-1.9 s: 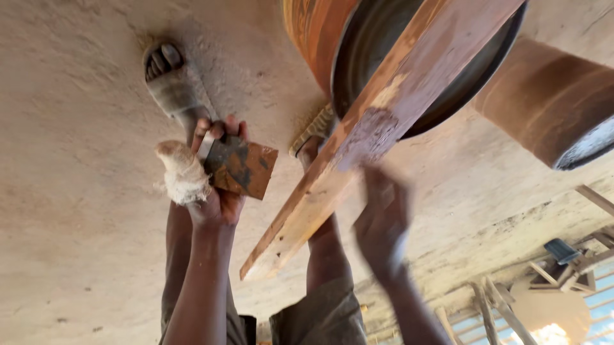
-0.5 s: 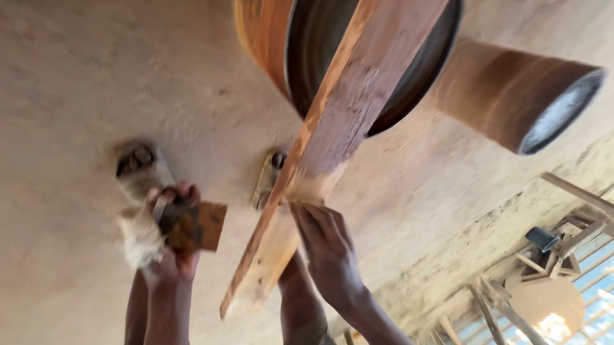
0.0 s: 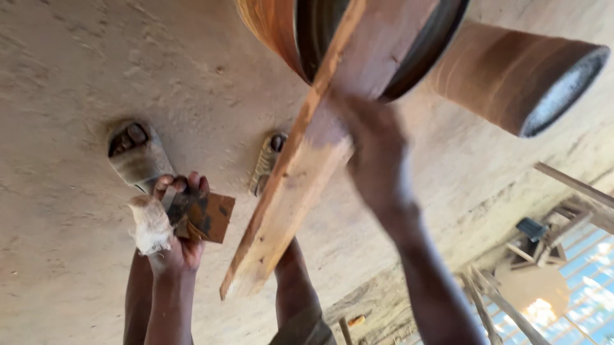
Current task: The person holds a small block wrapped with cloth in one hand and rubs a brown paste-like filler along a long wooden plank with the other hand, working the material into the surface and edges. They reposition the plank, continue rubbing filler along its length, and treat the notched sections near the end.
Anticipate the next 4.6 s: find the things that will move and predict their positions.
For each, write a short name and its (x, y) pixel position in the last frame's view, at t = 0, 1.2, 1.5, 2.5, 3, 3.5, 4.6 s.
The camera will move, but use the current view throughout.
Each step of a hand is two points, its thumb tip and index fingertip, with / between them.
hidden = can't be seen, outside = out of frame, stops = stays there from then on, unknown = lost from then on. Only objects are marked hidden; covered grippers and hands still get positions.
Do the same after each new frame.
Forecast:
stack of rusty metal scraper plates: (201, 216) (216, 235) (221, 240) (205, 233) (201, 226) (201, 228) (196, 239)
small filler-coated scraper: (343, 98) hidden hidden hidden hidden (292, 219) (348, 101)
left hand: (137, 207)/(168, 189) (165, 229)/(187, 207) (175, 234)/(194, 213) (148, 232)/(172, 210) (141, 222)/(167, 200) (140, 228)/(166, 202) (138, 234)/(164, 210)
right hand: (355, 133)/(334, 100) (349, 186)/(342, 160) (404, 66)/(402, 60) (415, 88)/(381, 52) (400, 59)/(387, 16) (296, 227)/(281, 211) (357, 130)/(349, 106)

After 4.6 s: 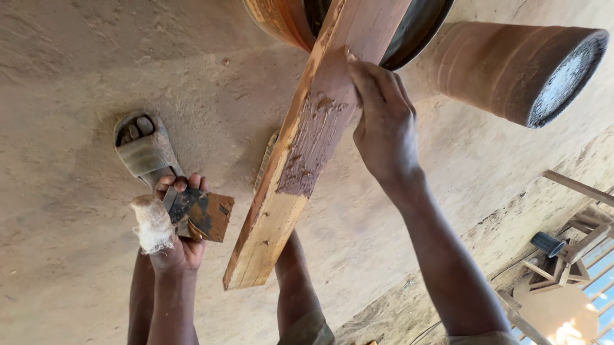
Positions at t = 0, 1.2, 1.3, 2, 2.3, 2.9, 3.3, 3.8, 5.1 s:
stack of rusty metal scraper plates: (201, 214) (203, 215) (203, 216) (191, 221) (206, 233) (190, 263) (187, 267) (190, 272) (197, 268)
small filler-coated scraper: (356, 65) (332, 93) (304, 154) (290, 195) (296, 192) (294, 208) (305, 183) (326, 161) (293, 184)
left hand: (144, 202)/(170, 183) (154, 205)/(174, 185) (154, 206)/(175, 185) (138, 206)/(163, 188) (155, 222)/(177, 206) (129, 265)/(159, 249) (134, 266)/(161, 246) (138, 272)/(162, 253) (143, 269)/(169, 252)
right hand: (365, 97)/(356, 69) (344, 110)/(323, 88) (328, 168)/(295, 146) (305, 210)/(281, 189) (309, 201)/(286, 190) (290, 222)/(284, 207) (302, 210)/(295, 196) (336, 175)/(319, 158) (303, 198)/(286, 183)

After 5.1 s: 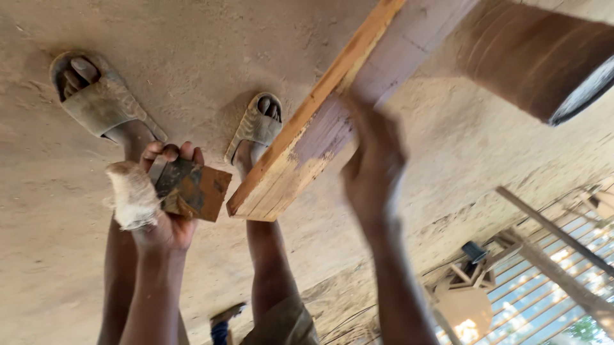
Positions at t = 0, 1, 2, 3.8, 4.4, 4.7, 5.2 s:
stack of rusty metal scraper plates: (194, 189) (187, 182) (177, 180) (137, 243) (141, 236) (143, 244) (142, 242)
small filler-coated scraper: (352, 101) (400, 27) outside hidden (292, 192) (265, 230) (246, 238)
left hand: (119, 172)/(159, 160) (109, 160)/(149, 149) (104, 158)/(139, 145) (72, 223)/(108, 208) (87, 206)/(117, 198) (80, 216)/(120, 205) (78, 219)/(124, 204)
right hand: (355, 124)/(347, 95) (398, 61)/(392, 19) (437, 20)/outside (356, 128)/(349, 112) (271, 213)/(277, 196) (257, 233)/(255, 217) (253, 244)/(247, 229)

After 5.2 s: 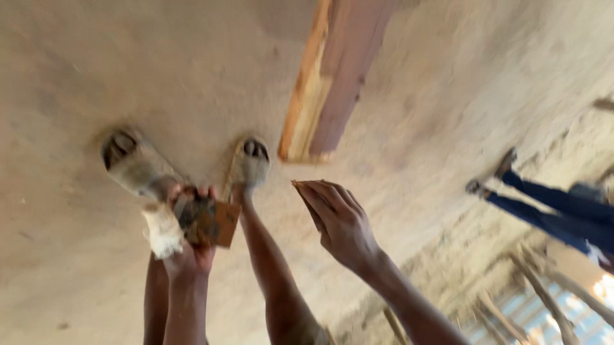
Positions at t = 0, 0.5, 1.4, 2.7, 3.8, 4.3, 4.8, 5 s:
stack of rusty metal scraper plates: (209, 221) (211, 220) (210, 224) (201, 226) (206, 219) (204, 216) (186, 205) (181, 204)
small filler-coated scraper: (306, 187) (315, 159) (302, 178) (313, 193) (318, 170) (343, 66) stops
left hand: (145, 208)/(182, 189) (150, 205)/(179, 189) (153, 213)/(178, 199) (139, 215)/(174, 200) (152, 202)/(175, 189) (149, 198)/(175, 188) (126, 189)/(152, 174) (113, 188)/(143, 170)
right hand: (315, 192)/(304, 177) (317, 166)/(310, 150) (297, 187)/(299, 171) (313, 206)/(308, 189) (322, 175)/(312, 158) (347, 70)/(323, 41) unknown

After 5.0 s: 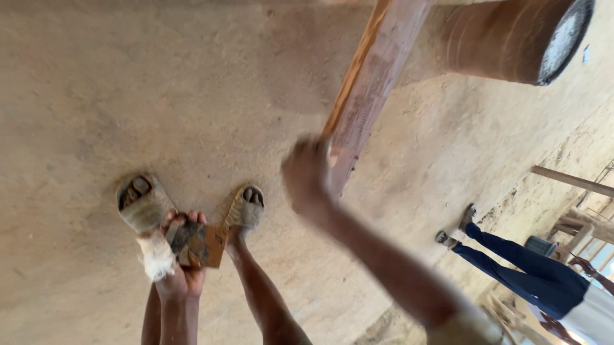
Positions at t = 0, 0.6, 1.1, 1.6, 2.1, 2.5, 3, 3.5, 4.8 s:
stack of rusty metal scraper plates: (199, 244) (197, 251) (202, 256) (213, 258) (216, 256) (217, 254) (216, 253) (217, 253) (215, 259)
small filler-coated scraper: (339, 149) (340, 147) (372, 147) (363, 134) (332, 157) (334, 193) (327, 209) (318, 217) (341, 171)
left hand: (146, 229)/(171, 215) (149, 233)/(176, 222) (160, 234)/(185, 226) (177, 234)/(196, 227) (176, 237)/(195, 226) (175, 236)/(196, 224) (170, 238)/(194, 224) (170, 237)/(194, 223) (171, 248)/(194, 228)
right hand: (300, 162)/(305, 145) (341, 145)/(326, 133) (377, 145)/(368, 136) (367, 156)/(356, 144) (325, 190)/(323, 174) (334, 202)/(325, 188) (327, 209)/(317, 197) (316, 220)/(310, 205) (340, 198)/(335, 179)

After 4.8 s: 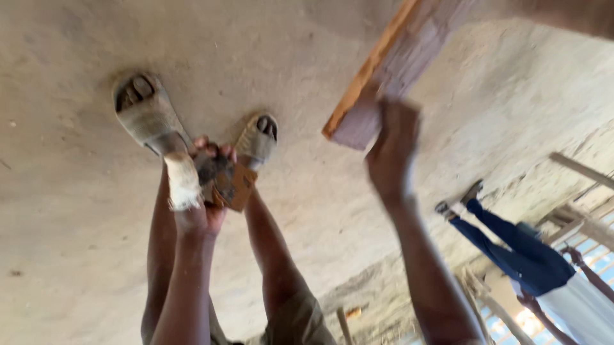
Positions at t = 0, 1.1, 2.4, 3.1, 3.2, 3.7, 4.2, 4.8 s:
stack of rusty metal scraper plates: (225, 183) (218, 187) (232, 197) (221, 192) (217, 191) (131, 211) (106, 263) (107, 293)
small filler-coated scraper: (387, 103) (387, 74) (326, 153) (314, 164) (316, 163) (483, 16) (472, 16) (461, 15)
left hand: (176, 161)/(203, 144) (162, 167)/(196, 147) (191, 172)/(213, 158) (175, 166)/(202, 150) (174, 165)/(200, 150) (44, 168)/(106, 154) (17, 229)/(69, 215) (31, 259)/(64, 242)
right hand: (377, 138)/(378, 112) (372, 101)/(365, 73) (327, 154)/(330, 130) (319, 169)/(325, 148) (321, 169)/(326, 148) outside unknown

